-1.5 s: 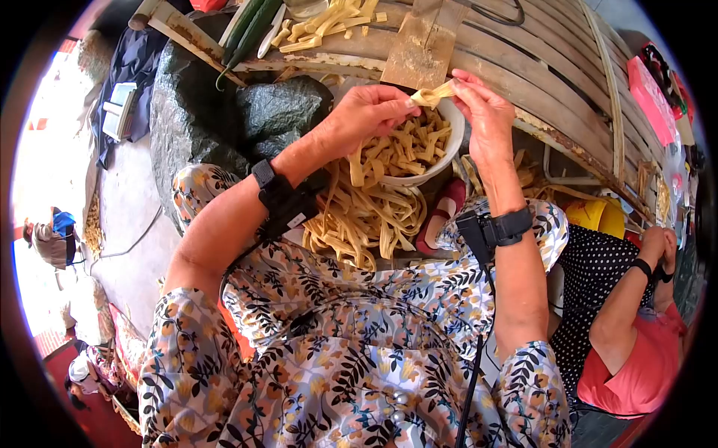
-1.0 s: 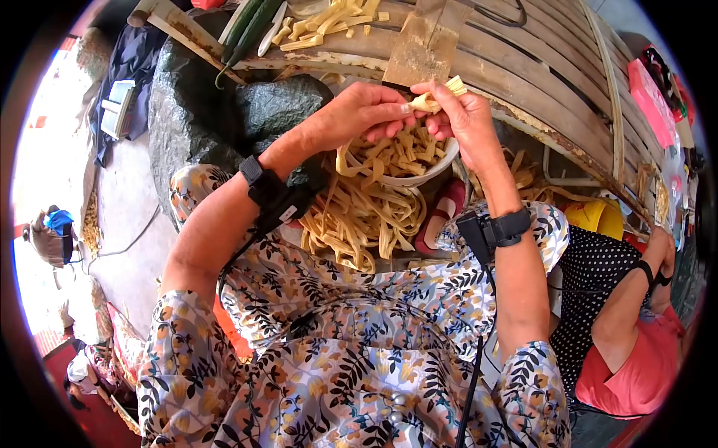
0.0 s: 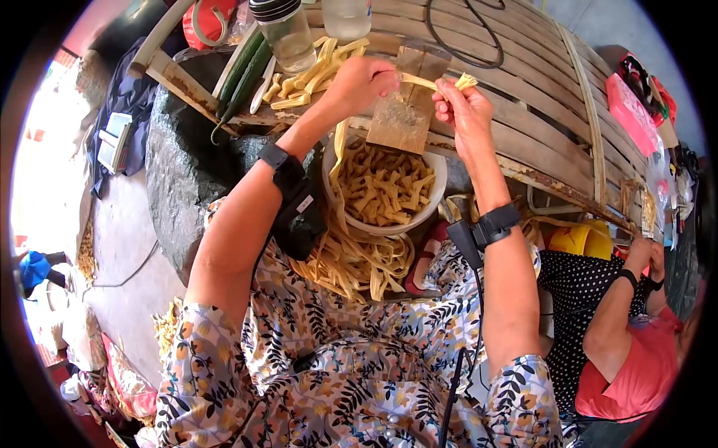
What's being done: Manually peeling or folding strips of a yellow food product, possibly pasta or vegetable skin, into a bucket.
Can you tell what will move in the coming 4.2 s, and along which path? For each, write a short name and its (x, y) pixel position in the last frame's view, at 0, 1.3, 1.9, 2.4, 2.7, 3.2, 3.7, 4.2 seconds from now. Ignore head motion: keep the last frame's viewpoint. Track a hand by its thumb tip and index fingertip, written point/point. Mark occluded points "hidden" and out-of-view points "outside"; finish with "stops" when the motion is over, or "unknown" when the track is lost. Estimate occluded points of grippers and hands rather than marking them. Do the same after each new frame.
long yellow tofu skin strip: (413, 80) (396, 134) (387, 145) (404, 147) (350, 218) (425, 139) (416, 145) (413, 150)
left hand: (397, 76)/(394, 84) (378, 137)/(382, 141) (387, 144)/(393, 163) (389, 142)/(395, 147) (400, 150)/(393, 151) (405, 141)/(408, 154) (396, 152)/(393, 170) (406, 154)/(407, 160)
right hand: (443, 81)/(440, 85) (438, 129)/(431, 118) (418, 151)/(387, 147) (402, 151)/(411, 138) (394, 159)/(396, 161) (448, 125)/(445, 121) (413, 149)/(409, 144) (429, 134)/(423, 142)

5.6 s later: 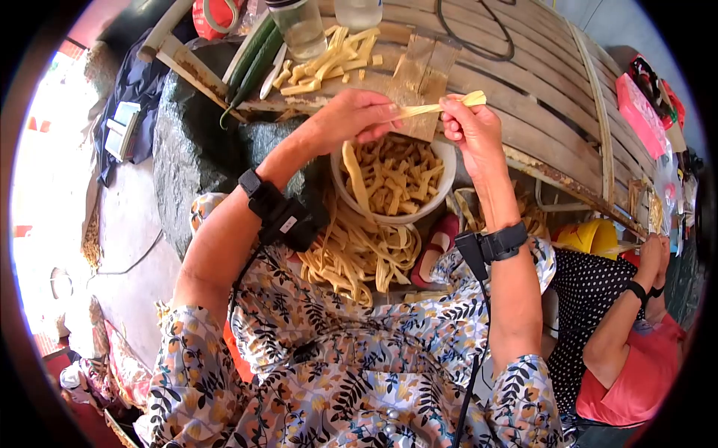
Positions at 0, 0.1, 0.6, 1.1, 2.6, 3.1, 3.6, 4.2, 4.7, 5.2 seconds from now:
long yellow tofu skin strip: (415, 110) (416, 92) (417, 58) (387, 70) (416, 140) (418, 141) (356, 195) (418, 138) (411, 130) (420, 57)
left hand: (399, 112)/(398, 129) (395, 89)/(394, 105) (394, 55)/(393, 58) (370, 73)/(369, 76) (403, 127)/(407, 137) (409, 130)/(413, 141) (402, 141)/(404, 161) (402, 142)/(403, 163) (396, 134)/(395, 153) (402, 56)/(400, 65)
right hand: (442, 100)/(442, 98) (450, 85)/(448, 85) (454, 62)/(452, 63) (440, 113)/(443, 114) (408, 141)/(413, 143) (441, 127)/(439, 124) (420, 135)/(416, 127) (431, 126)/(426, 124) (432, 121)/(428, 123) (454, 58)/(450, 61)

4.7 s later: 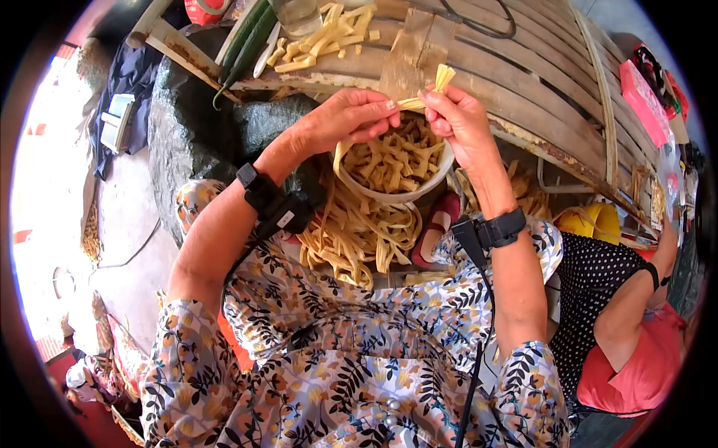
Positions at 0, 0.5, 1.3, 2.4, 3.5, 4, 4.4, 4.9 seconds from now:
long yellow tofu skin strip: (409, 103) (418, 30) (396, 50) (404, 121) (419, 108) (412, 108) (410, 40) (412, 30)
left hand: (393, 107)/(393, 126) (399, 28)/(397, 37) (384, 56)/(393, 57) (410, 123)/(421, 135) (396, 110)/(400, 129) (395, 108)/(396, 127) (386, 42)/(384, 55) (387, 32)/(387, 43)
right hand: (431, 94)/(427, 96) (454, 31)/(450, 34) (415, 93)/(419, 86) (401, 120)/(404, 97) (439, 95)/(437, 99) (431, 99)/(424, 101) (457, 40)/(450, 48) (455, 34)/(450, 40)

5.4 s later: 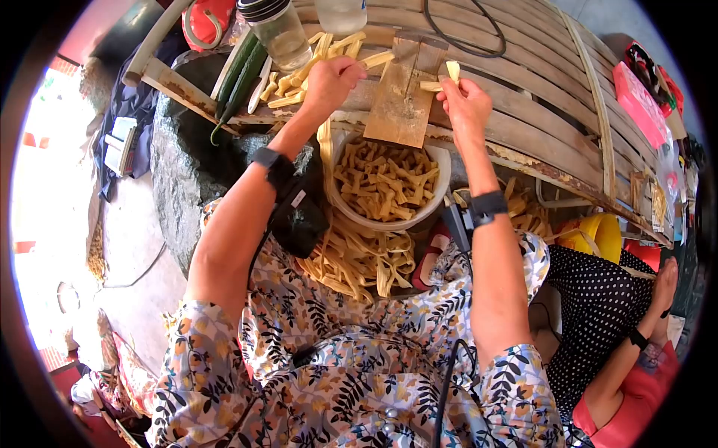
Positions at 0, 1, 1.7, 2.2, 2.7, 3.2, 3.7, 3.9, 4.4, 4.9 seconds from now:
long yellow tofu skin strip: (376, 60) (389, 163) (408, 170) (408, 137) (402, 146) (408, 143) (405, 145) (404, 146) (409, 118) (407, 82)
left hand: (362, 72)/(366, 78) (375, 148)/(384, 158) (408, 178)/(428, 199) (392, 129)/(400, 134) (396, 130)/(405, 147) (391, 149)/(395, 167) (384, 147)/(383, 167) (388, 150)/(389, 170) (388, 125)/(389, 146) (397, 86)/(399, 104)
right hand: (442, 78)/(440, 87) (400, 196)/(378, 192) (398, 183)/(393, 161) (403, 148)/(406, 141) (419, 134)/(419, 127) (400, 149)/(398, 142) (427, 123)/(419, 127) (438, 120)/(430, 124) (453, 97)/(442, 105) (433, 76)/(434, 76)

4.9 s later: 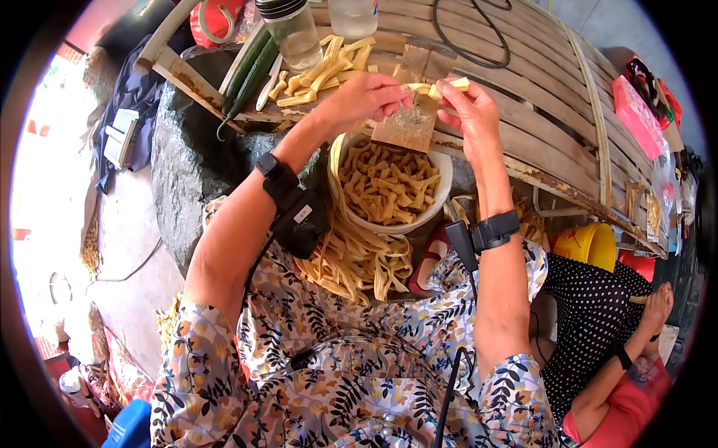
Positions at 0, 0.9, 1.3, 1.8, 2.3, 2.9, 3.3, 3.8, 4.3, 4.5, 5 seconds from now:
long yellow tofu skin strip: (417, 87) (416, 68) (390, 88) (403, 141) (413, 179) (400, 164) (402, 151) (412, 145) (417, 146) (408, 144) (408, 84)
left hand: (407, 91)/(408, 108) (395, 70)/(397, 83) (385, 91)/(398, 103) (390, 146)/(405, 153) (390, 172)/(403, 164) (404, 167)/(413, 188) (395, 137)/(394, 141) (397, 132)/(404, 142) (395, 151)/(397, 171) (390, 144)/(391, 163) (382, 84)/(381, 99)
right hand: (443, 83)/(443, 84) (454, 75)/(456, 75) (430, 118)/(429, 118) (436, 135)/(431, 123) (413, 167)/(409, 175) (394, 168)/(394, 149) (400, 155)/(400, 155) (431, 135)/(431, 142) (407, 150)/(405, 150) (424, 135)/(422, 137) (448, 81)/(449, 86)

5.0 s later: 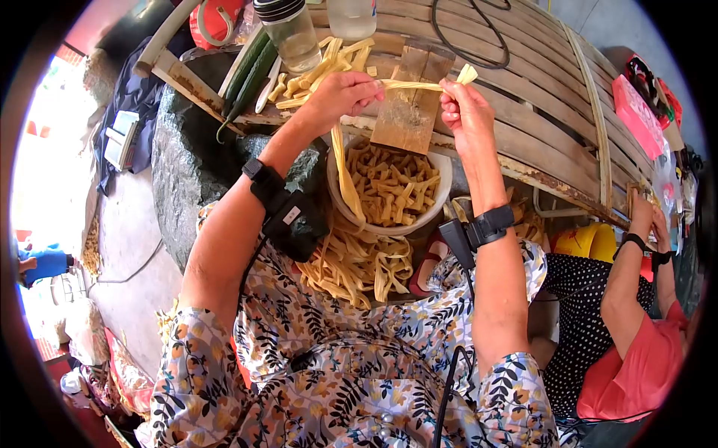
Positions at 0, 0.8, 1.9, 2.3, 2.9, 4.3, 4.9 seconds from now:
long yellow tofu skin strip: (406, 85) (342, 159) (413, 185) (396, 168) (405, 155) (402, 145) (410, 70)
left hand: (380, 85)/(379, 100) (366, 70)/(371, 78) (388, 177)/(396, 169) (398, 170)/(411, 186) (396, 143)/(398, 155) (383, 145)/(383, 163) (388, 70)/(389, 78)
right hand: (446, 82)/(447, 87) (450, 86)/(449, 94) (404, 181)/(402, 191) (399, 158)/(390, 145) (400, 156)/(398, 152) (422, 134)/(419, 138) (447, 66)/(440, 75)

